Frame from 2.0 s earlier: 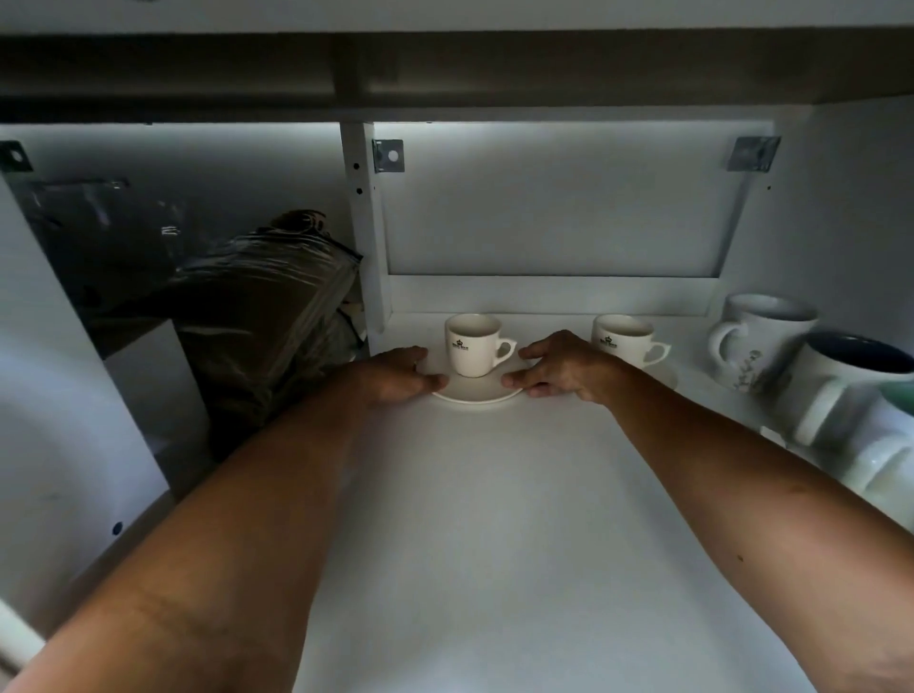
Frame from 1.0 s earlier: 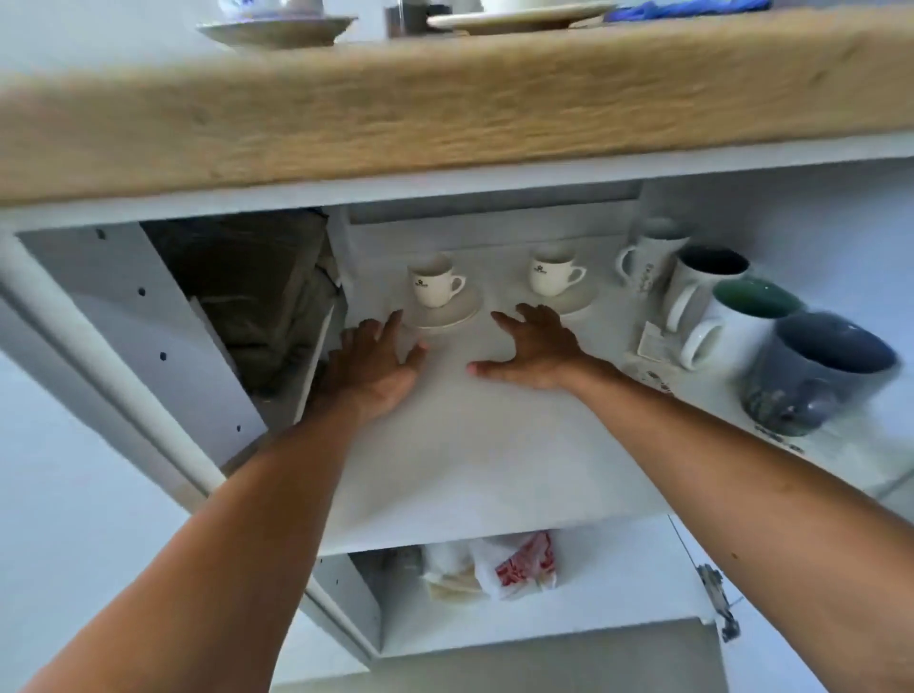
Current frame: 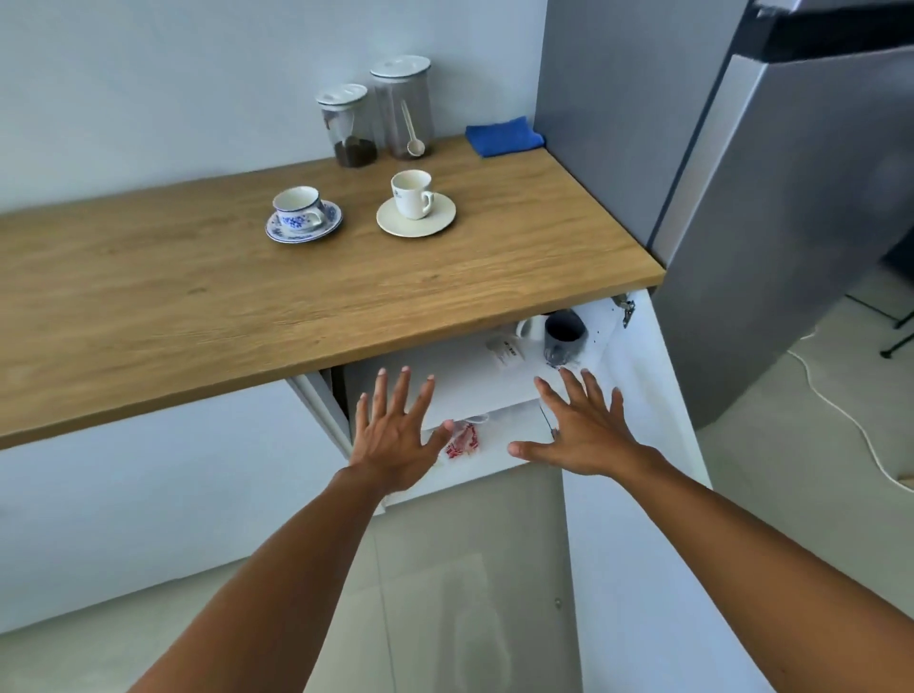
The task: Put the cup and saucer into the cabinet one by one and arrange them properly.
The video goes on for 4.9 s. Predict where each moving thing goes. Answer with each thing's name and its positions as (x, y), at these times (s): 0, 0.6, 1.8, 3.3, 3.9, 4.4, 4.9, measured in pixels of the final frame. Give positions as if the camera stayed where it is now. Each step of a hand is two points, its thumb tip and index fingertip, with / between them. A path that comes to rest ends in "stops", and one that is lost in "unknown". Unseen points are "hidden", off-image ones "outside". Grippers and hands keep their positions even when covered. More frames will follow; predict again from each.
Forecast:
cream cup and saucer: (416, 204) (416, 204) (412, 192) (482, 410) (476, 375) (474, 340) (474, 333)
left hand: (450, 422)/(431, 374) (398, 240)/(381, 206) (398, 208)/(378, 186) (461, 435)/(451, 385) (465, 390)/(454, 357) (465, 355)/(458, 335) (465, 346)/(457, 325)
right hand: (511, 447)/(538, 376) (469, 255)/(501, 201) (428, 209)/(423, 173) (499, 446)/(522, 381) (488, 396)/(499, 356) (481, 359)/(495, 329) (480, 350)/(496, 322)

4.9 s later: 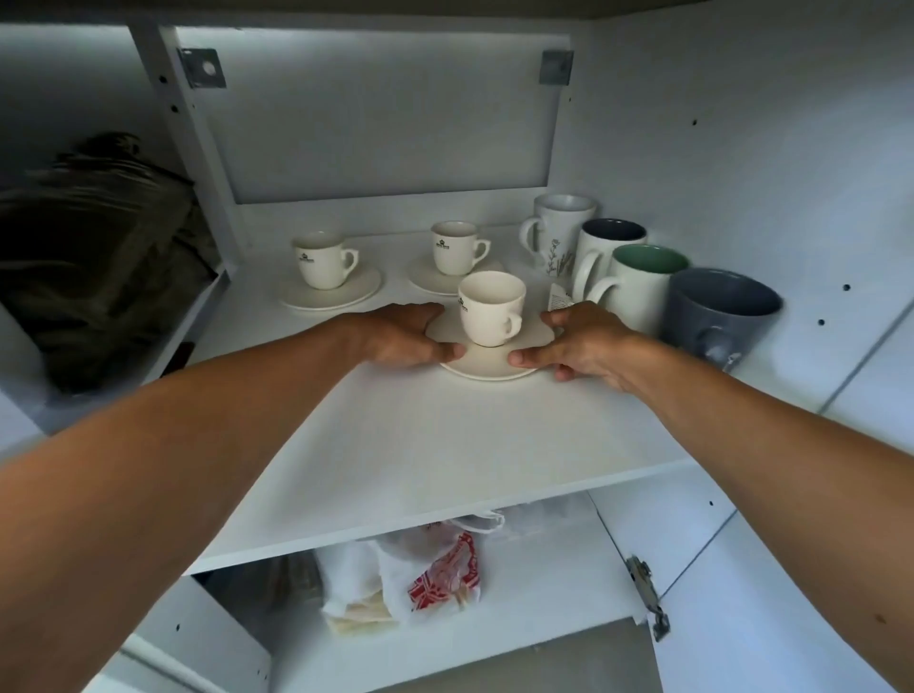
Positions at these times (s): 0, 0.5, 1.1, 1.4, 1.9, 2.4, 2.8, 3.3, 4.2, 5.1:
left hand: (470, 346)/(456, 312) (460, 350)/(451, 331) (421, 622)/(398, 410) unknown
right hand: (503, 357)/(539, 312) (519, 369)/(538, 323) (607, 592)/(639, 376) unknown

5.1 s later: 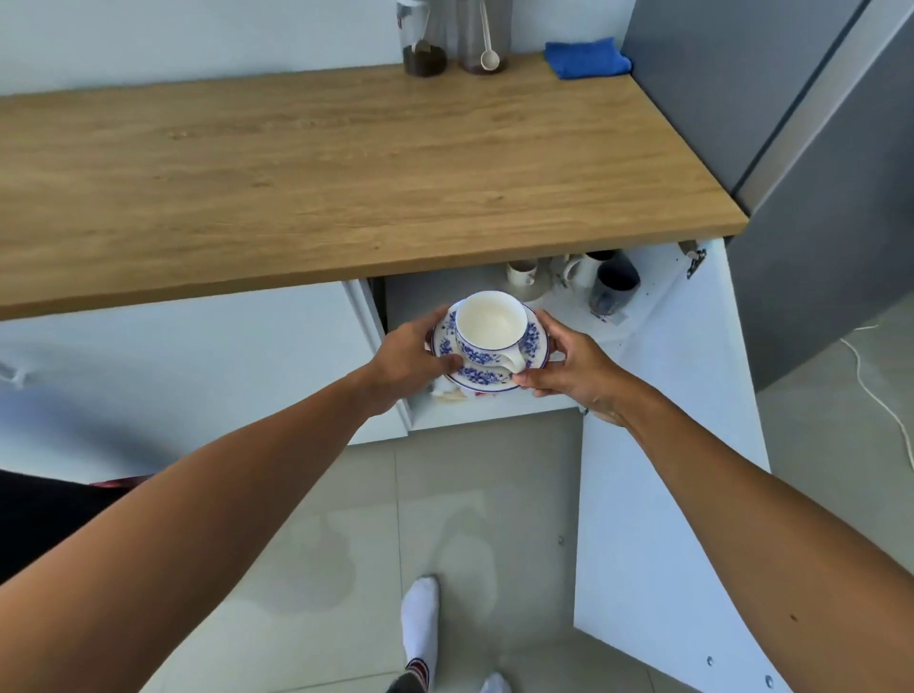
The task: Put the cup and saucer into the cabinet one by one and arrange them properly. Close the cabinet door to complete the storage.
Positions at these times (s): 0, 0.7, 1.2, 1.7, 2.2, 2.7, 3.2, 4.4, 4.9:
blue floral cup and saucer: (491, 340) (464, 315) (456, 291) stops
white cabinet door: (671, 472) (671, 472) (671, 472) (671, 472) (671, 472) (671, 472) (671, 472) (711, 471) (681, 461)
left hand: (463, 362)/(459, 307) (453, 330)/(448, 301) (444, 305)/(440, 285) (440, 298)/(436, 282) (441, 293)/(432, 280) (449, 331)/(434, 292) (478, 359)/(458, 302) outside/(750, 630) outside/(677, 628)
right hand: (512, 385)/(512, 316) (479, 338)/(483, 299) (472, 310)/(471, 292) (466, 300)/(468, 287) (471, 301)/(478, 285) (487, 322)/(500, 297) (548, 354)/(564, 306) outside (726, 681)/(695, 653)

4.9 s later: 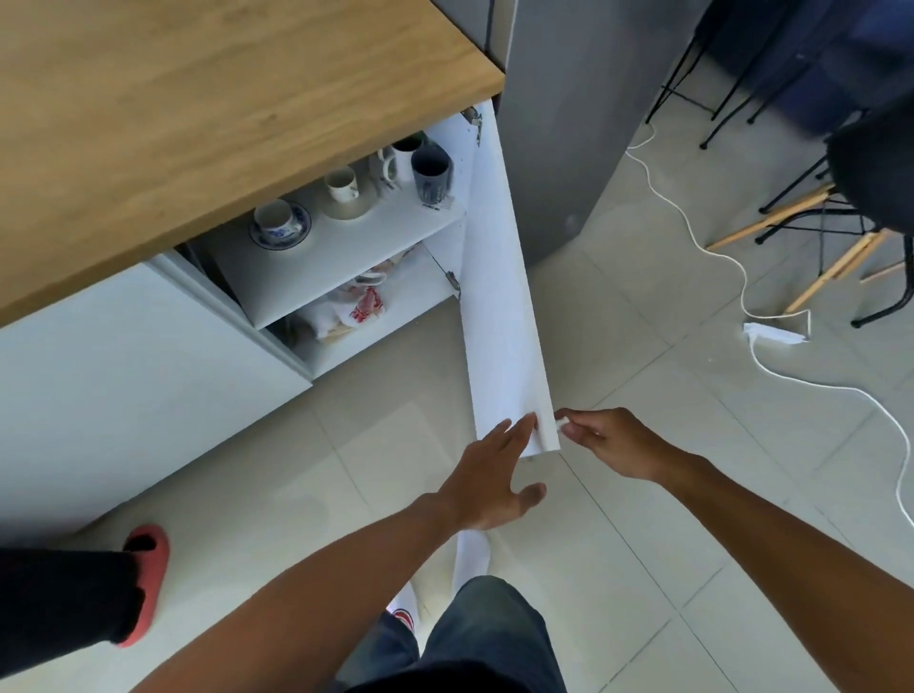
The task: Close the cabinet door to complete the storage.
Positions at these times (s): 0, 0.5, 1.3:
white cabinet door: (503, 300) (434, 284) (401, 251)
left hand: (546, 483)/(530, 412) (329, 480)/(312, 403) (203, 320)/(162, 280)
right hand: (565, 427)/(548, 422) (353, 409)/(365, 417) (187, 283)/(218, 300)

